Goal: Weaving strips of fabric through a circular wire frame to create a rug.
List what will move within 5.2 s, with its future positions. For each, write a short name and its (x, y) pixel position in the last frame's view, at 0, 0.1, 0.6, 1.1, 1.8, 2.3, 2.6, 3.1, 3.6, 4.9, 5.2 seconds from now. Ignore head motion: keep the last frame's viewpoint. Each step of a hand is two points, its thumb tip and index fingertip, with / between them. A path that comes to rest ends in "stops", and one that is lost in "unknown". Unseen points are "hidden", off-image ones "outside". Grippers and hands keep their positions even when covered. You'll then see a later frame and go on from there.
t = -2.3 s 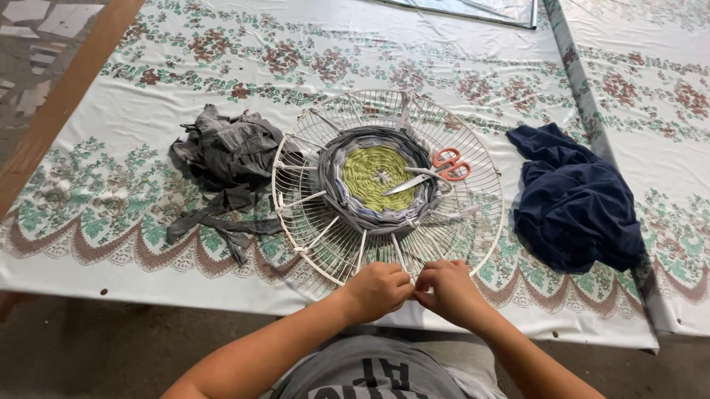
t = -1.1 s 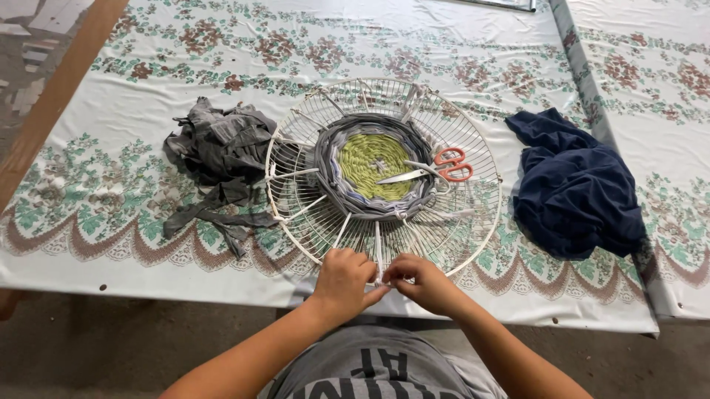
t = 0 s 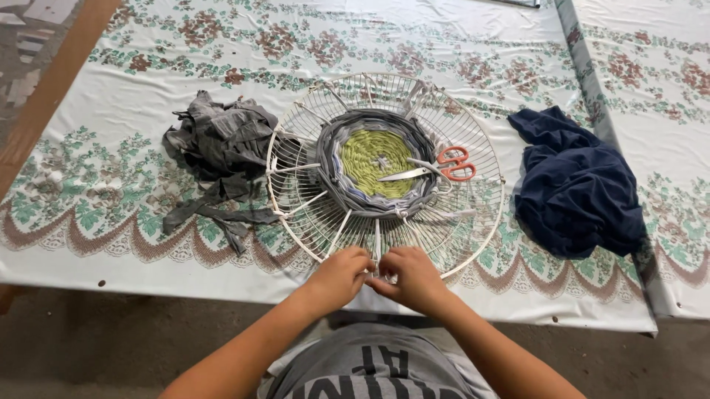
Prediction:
pale lavender fabric strip: (377, 244) (381, 250) (391, 246) (405, 241) (403, 241) (403, 241) (403, 242) (403, 240) (401, 235) (393, 228) (393, 232)
left hand: (365, 276)/(367, 272) (372, 282)/(370, 278) (390, 279)/(388, 276) (411, 273)/(411, 272) (409, 270)/(410, 268) (408, 273)/(408, 273) (409, 271)/(407, 271) (414, 272)/(405, 272) (414, 269)/(409, 269) (407, 277)/(402, 272) (408, 275)/(400, 272)
right hand: (368, 282)/(385, 277) (380, 287)/(394, 286) (400, 292)/(403, 285) (422, 277)/(426, 272) (421, 282)/(424, 279) (416, 281)/(423, 280) (418, 282)/(424, 281) (416, 275)/(424, 270) (416, 277)/(426, 269) (414, 282)/(424, 282) (409, 279)/(420, 278)

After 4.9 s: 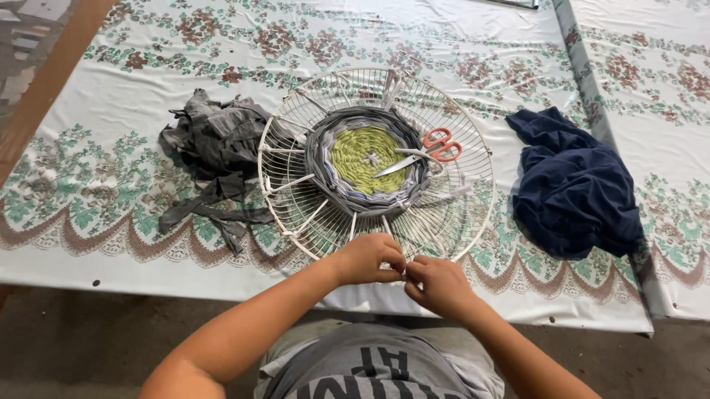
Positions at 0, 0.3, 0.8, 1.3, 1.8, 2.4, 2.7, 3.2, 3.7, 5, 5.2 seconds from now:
pale lavender fabric strip: (387, 228) (386, 232) (385, 233) (385, 234) (383, 237) (382, 233) (381, 237) (383, 240) (383, 238) (375, 237) (374, 236)
left hand: (401, 277)/(396, 272) (402, 274)/(394, 271) (397, 275)/(393, 270) (397, 276)/(391, 272) (394, 276)/(387, 272) (392, 273)/(388, 269) (390, 278)/(383, 272) (393, 275)/(387, 269) (392, 277)/(386, 270) (382, 272)/(378, 268) (381, 274)/(379, 270)
right hand: (408, 282)/(418, 282) (403, 279)/(414, 277) (397, 279)/(413, 279) (402, 282)/(403, 273) (400, 282)/(412, 280) (393, 282)/(407, 279) (391, 284)/(401, 282) (396, 283)/(404, 280) (397, 283)/(403, 280) (386, 273)/(389, 272) (386, 276)/(389, 275)

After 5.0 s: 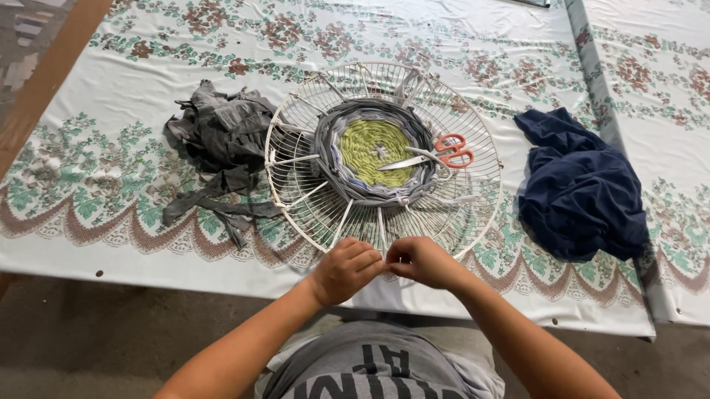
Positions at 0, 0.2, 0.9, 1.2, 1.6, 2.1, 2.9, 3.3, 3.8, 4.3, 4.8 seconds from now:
left hand: (388, 268)/(384, 263) (387, 270)/(385, 266) (381, 266)/(376, 261) (378, 270)/(375, 265) (377, 266)/(375, 260) (380, 270)/(379, 262) (375, 271)/(377, 263) (377, 266)/(378, 262) stops
right hand: (392, 269)/(395, 269) (391, 272)/(395, 271) (381, 273)/(388, 271) (380, 274)/(385, 270) (380, 277)/(389, 276) (386, 277)/(391, 275) (376, 274)/(380, 265) (389, 273)/(387, 268) (380, 268)/(381, 265) stops

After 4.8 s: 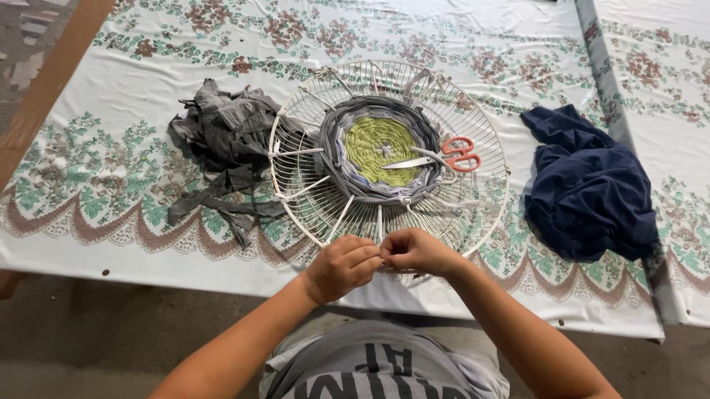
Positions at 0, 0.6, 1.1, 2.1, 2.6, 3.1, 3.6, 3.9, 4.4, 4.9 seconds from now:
pale lavender fabric strip: (379, 228) (374, 233) (375, 234) (384, 219) (376, 215) (383, 178) (366, 190) (363, 193) (370, 194) (376, 193)
left hand: (379, 264)/(382, 260) (371, 256)/(372, 253) (371, 263)/(370, 263) (383, 248)/(369, 213) (355, 204)/(371, 194) (367, 205)/(362, 201) (351, 207)/(365, 211) (357, 200)/(357, 195) (365, 206)/(366, 197) (363, 210)/(360, 203)
right hand: (388, 266)/(388, 263) (379, 266)/(381, 264) (379, 269)/(382, 264) (400, 225)/(398, 228) (378, 219)/(376, 213) (385, 165)/(389, 157) (374, 201)/(367, 195) (368, 203)/(370, 202) (375, 206)/(373, 203) (387, 213)/(381, 208)

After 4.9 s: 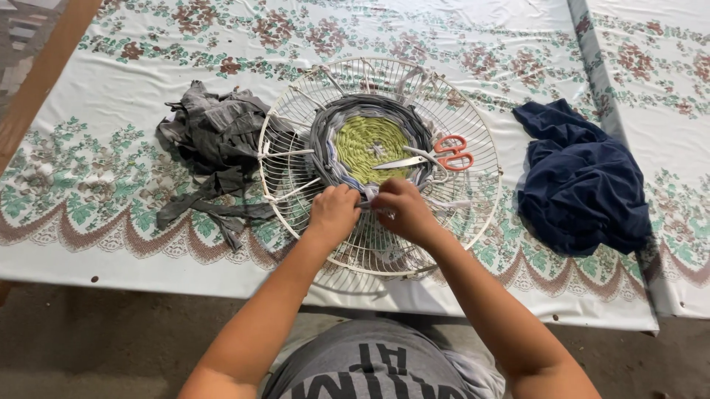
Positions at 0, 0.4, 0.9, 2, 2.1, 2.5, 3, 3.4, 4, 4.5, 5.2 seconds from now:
pale lavender fabric strip: (369, 193) (368, 192) (374, 199) (375, 209) (375, 206) (373, 200) (374, 197) (371, 198) (372, 201) (372, 205) (367, 225)
left hand: (358, 211)/(353, 204) (360, 206)/(354, 201) (367, 201)/(368, 184) (369, 210)/(367, 206) (366, 210)/(367, 204) (375, 211)/(373, 196) (365, 208)/(371, 195) (366, 207)/(366, 197) (368, 208)/(363, 207) (367, 208)/(364, 208) (365, 233)/(364, 234)
right hand: (381, 213)/(374, 209) (365, 206)/(376, 206) (396, 226)/(388, 208) (385, 236)/(379, 226) (380, 239)/(379, 243) (375, 224)/(372, 229) (370, 195)/(369, 191) (373, 201)/(370, 199) (376, 210)/(378, 200) (376, 233)/(379, 232) (375, 215)/(368, 213)

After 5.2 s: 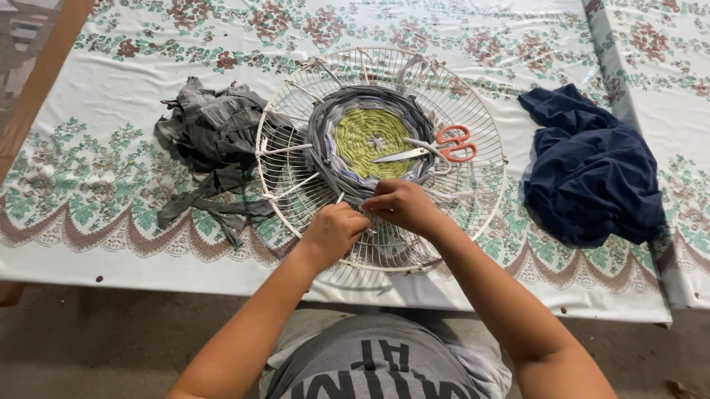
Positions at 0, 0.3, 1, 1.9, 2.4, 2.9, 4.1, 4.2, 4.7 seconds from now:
left hand: (365, 228)/(364, 229) (361, 223)/(360, 227) (373, 231)/(358, 237) (358, 228)/(349, 223) (362, 228)/(354, 227) (358, 234)/(352, 224) (357, 233)/(349, 233) (357, 236)/(349, 232) (366, 235)/(358, 234)
right hand: (374, 209)/(367, 207) (367, 215)/(362, 213) (375, 209)/(366, 205) (384, 202)/(371, 192) (360, 209)/(361, 213) (376, 204)/(366, 191) (372, 207)/(359, 190) (374, 212)/(364, 194) (361, 213)/(372, 217)

